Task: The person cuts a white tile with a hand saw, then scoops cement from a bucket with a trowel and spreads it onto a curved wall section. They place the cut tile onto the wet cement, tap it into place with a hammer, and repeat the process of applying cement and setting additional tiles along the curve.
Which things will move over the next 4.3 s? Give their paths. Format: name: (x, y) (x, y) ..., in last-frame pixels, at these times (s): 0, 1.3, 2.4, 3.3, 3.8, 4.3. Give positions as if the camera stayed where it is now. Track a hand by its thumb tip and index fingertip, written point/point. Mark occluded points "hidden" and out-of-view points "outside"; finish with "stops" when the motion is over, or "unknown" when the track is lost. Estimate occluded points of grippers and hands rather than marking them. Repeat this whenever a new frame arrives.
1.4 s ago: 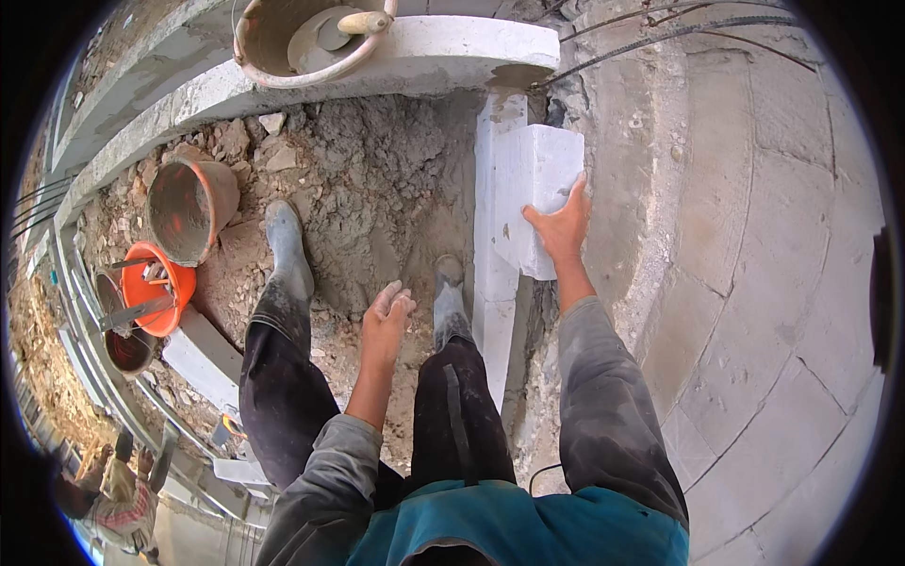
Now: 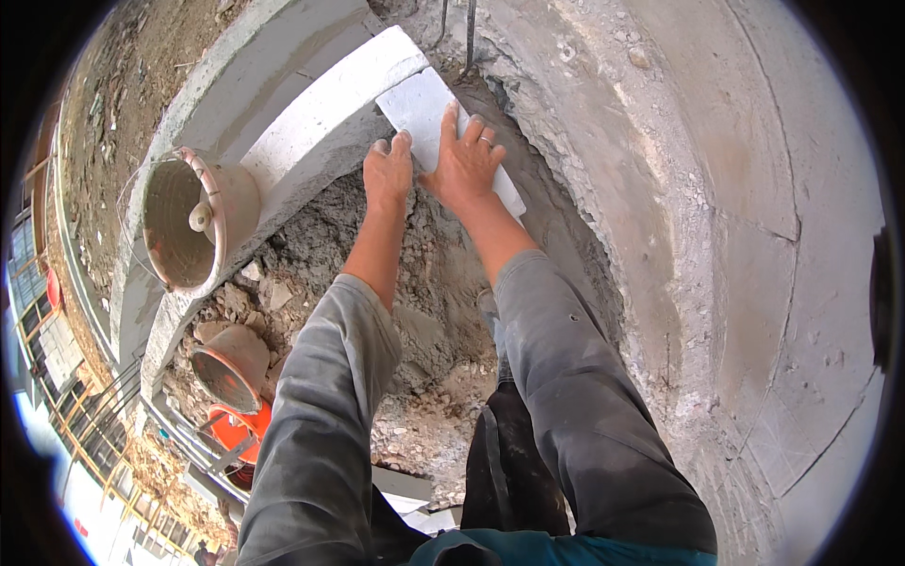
white cut block: (441, 134) (420, 123) (389, 333) (307, 428) (301, 417) (303, 409)
left hand: (401, 136)/(387, 147) (397, 101)/(395, 117) (353, 506)/(300, 462) (348, 523)/(325, 508) (327, 456)/(307, 455) (317, 418)/(285, 412)
right hand: (425, 176)/(458, 106) (423, 160)/(453, 104) (415, 347)/(371, 284) (326, 419)/(287, 433) (320, 414)/(279, 418) (223, 202)/(216, 185)

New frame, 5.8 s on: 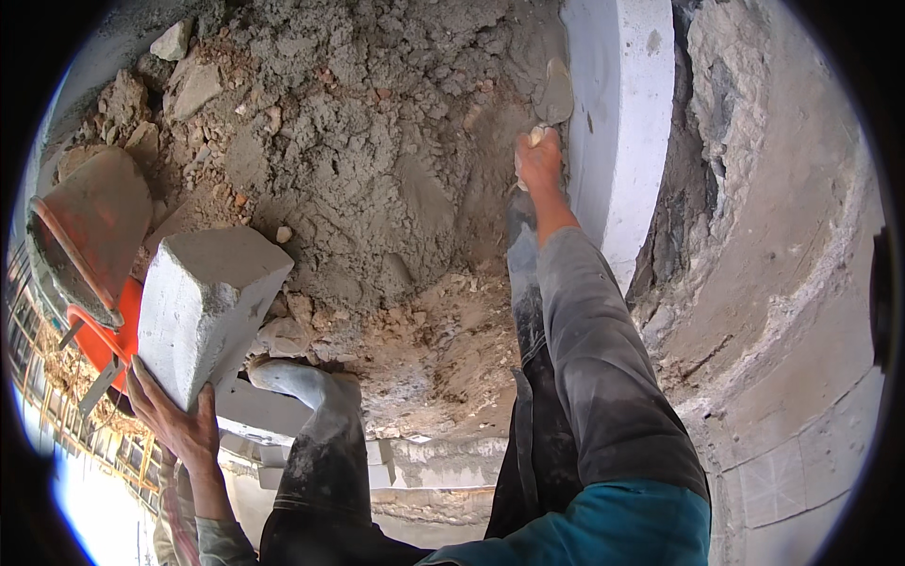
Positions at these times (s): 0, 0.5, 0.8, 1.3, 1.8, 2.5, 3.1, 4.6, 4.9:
white cut block: (205, 308) (206, 309) (203, 318) (198, 321) (200, 321) (199, 326) hidden (128, 402) (102, 504)
wooden-handled trowel: (552, 108) (515, 92) (653, 165) (651, 142) (591, 134) (609, 125) (635, 176) hidden hidden
left hand: (201, 381)/(133, 355) (208, 376)/(134, 356) (212, 369)/(138, 350) stops
right hand: (523, 139)/(538, 137) (503, 127)/(503, 127) (606, 196)/(619, 178) (633, 189)/(626, 188) (583, 166)/(568, 170) (599, 157)/(590, 171) (607, 176)/(599, 185) unknown

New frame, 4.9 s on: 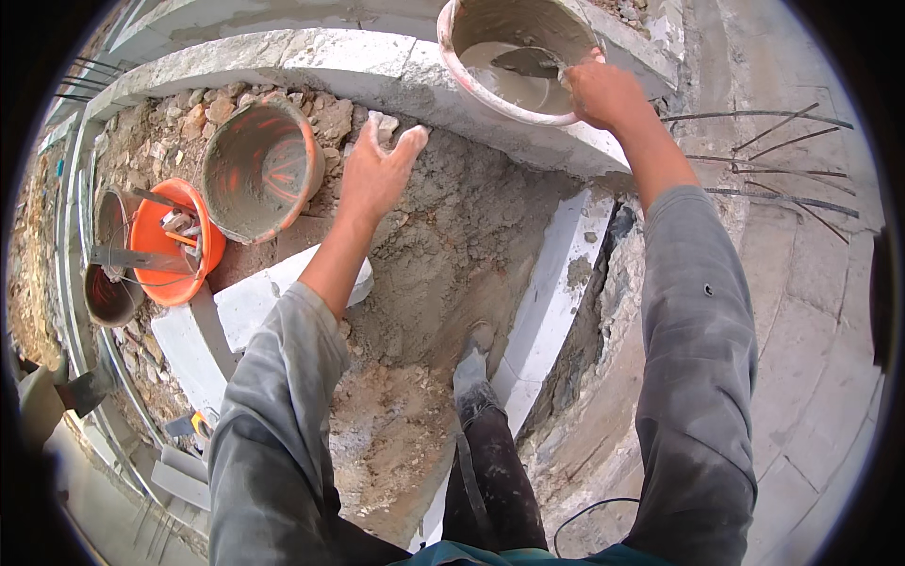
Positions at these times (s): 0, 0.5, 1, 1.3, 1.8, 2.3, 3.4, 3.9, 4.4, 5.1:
white cut block: (276, 297) (276, 297) (276, 297) (276, 297) (276, 297) (276, 297) (294, 297) (415, 394) (612, 356) (632, 248)
wooden-handled trowel: (540, 64) (567, 76) (557, 129) (586, 135) (603, 282) (576, 305) (499, 72) stops
pale pink mortar bucket: (519, 57) (554, 85) (557, 91) (504, 68) (451, 58) (465, 60) stops
left hand: (409, 135)/(377, 122) (509, 105)/(492, 81) (509, 107)/(499, 87) (453, 81)/(447, 80) (416, 48)/(404, 61) (334, 196)/(311, 152) (279, 335)/(278, 256) (345, 408)/(393, 352) (479, 388)/(487, 343) (422, 407)/(406, 378)
right hand: (584, 93)/(581, 84) (602, 120)/(601, 112) (571, 137)/(557, 133) (626, 180)/(608, 159) (591, 310)/(598, 297) (558, 334)/(574, 322) (437, 170)/(454, 117) (401, 414)/(406, 343) (584, 386)/(637, 359) (612, 261)/(658, 249)

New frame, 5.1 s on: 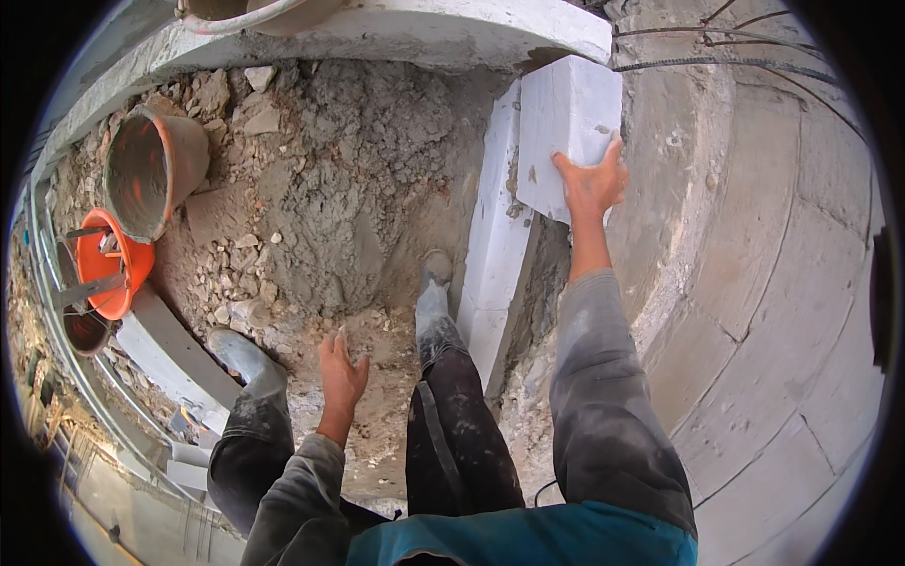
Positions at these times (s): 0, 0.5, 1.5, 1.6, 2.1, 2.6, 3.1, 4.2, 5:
white cut block: (568, 134) (556, 125) (567, 111) (566, 110) (568, 120) (539, 122) (547, 124) (554, 136) (554, 136)
left hand: (363, 358)/(339, 330) (371, 322)/(348, 295) (529, 56)/(511, 72) (529, 57)/(510, 73) (535, 56)/(510, 69) (539, 55)/(513, 66) (542, 61)/(517, 68) (166, 333)/(171, 321) (122, 454)/(113, 425)
right hand: (555, 158)/(617, 137) (541, 139)/(597, 120) (515, 127)/(571, 109) (514, 128)/(569, 109) (528, 124)/(578, 106) (571, 147)/(547, 145) (585, 158)/(577, 150) (489, 251)/(497, 222) (157, 248)/(158, 244)

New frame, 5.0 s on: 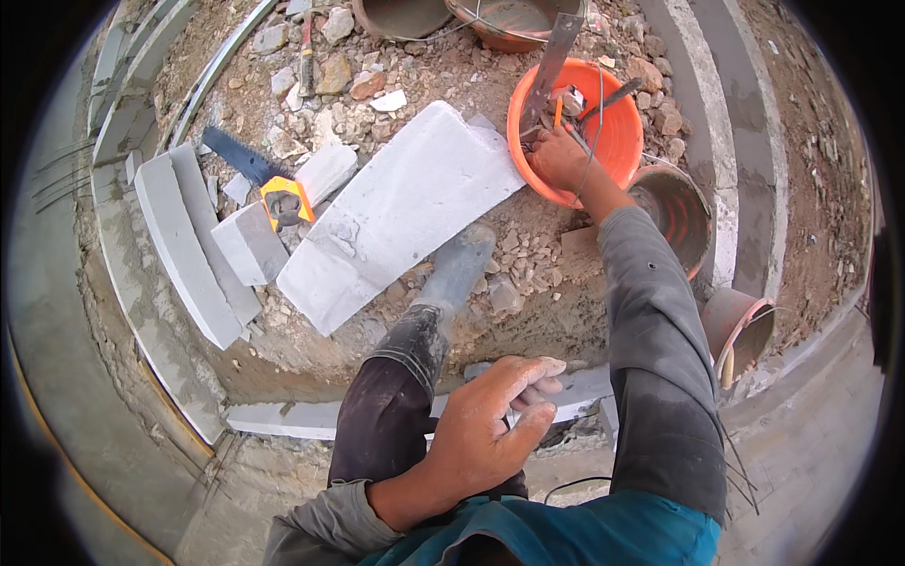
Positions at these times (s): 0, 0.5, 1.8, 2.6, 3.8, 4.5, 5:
red claw hammer: (307, 51) (307, 51) (299, 58) outside (584, 514) (579, 464) (621, 470)
metal nails: hidden hidden (548, 144) (725, 463) (646, 494) (674, 427) (640, 459)
left hand: (540, 411)/(554, 364) (538, 396)/(549, 351) (306, 85)/(290, 99) (407, 182)/(409, 116) (639, 479)/(631, 479) (666, 420)/(664, 416) (633, 445)/(635, 443)
right hand: (543, 159)/(542, 154) (543, 153)/(541, 145) (552, 162)/(551, 157) (663, 450)/(688, 450) (578, 510)/(578, 507) (572, 464)/(570, 465) (626, 456)/(623, 458)

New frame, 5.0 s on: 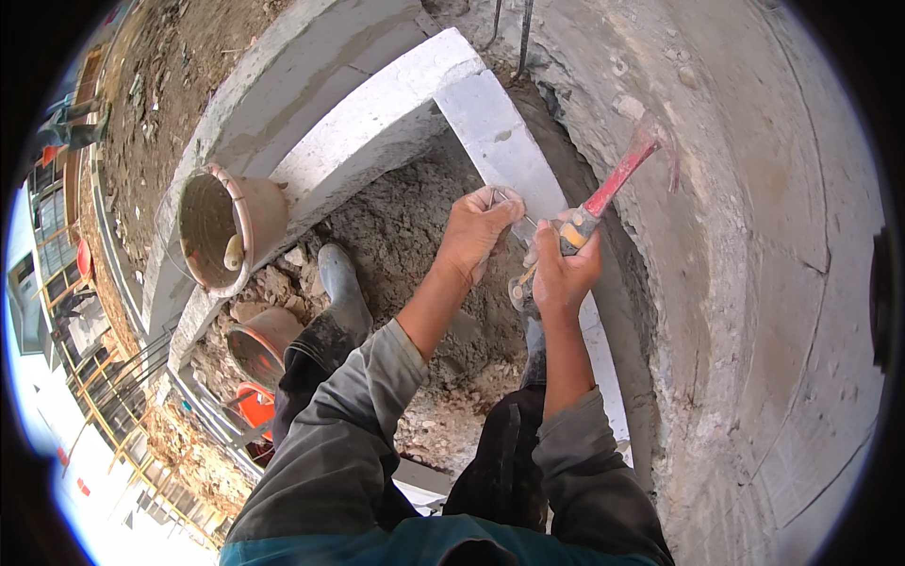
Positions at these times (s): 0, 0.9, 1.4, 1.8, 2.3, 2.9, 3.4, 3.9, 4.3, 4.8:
white cut block: (498, 141) (520, 160) (520, 159) (520, 163) (503, 160) (487, 160) (504, 170) stops
red claw hammer: (611, 191) (618, 183) (567, 145) (544, 123) (562, 178) (554, 179) (536, 164) (536, 142) (522, 133) (539, 147)
metal nails: (512, 215) (484, 105) (479, 104) stops
left hand: (519, 205)/(515, 201) (493, 112)/(490, 94) (489, 110)/(489, 95) (483, 108)/(485, 95) (456, 125)/(432, 106) (447, 130)/(431, 131) (460, 138)/(445, 134) stops
right hand: (545, 221)/(562, 214) (600, 239)/(600, 225) (569, 175)/(575, 164) (561, 156)/(572, 149) (575, 202)/(582, 195) (573, 198)/(582, 189) (546, 164)/(557, 157) (547, 146)/(557, 142) (546, 145)/(558, 136) (547, 141)/(558, 129)

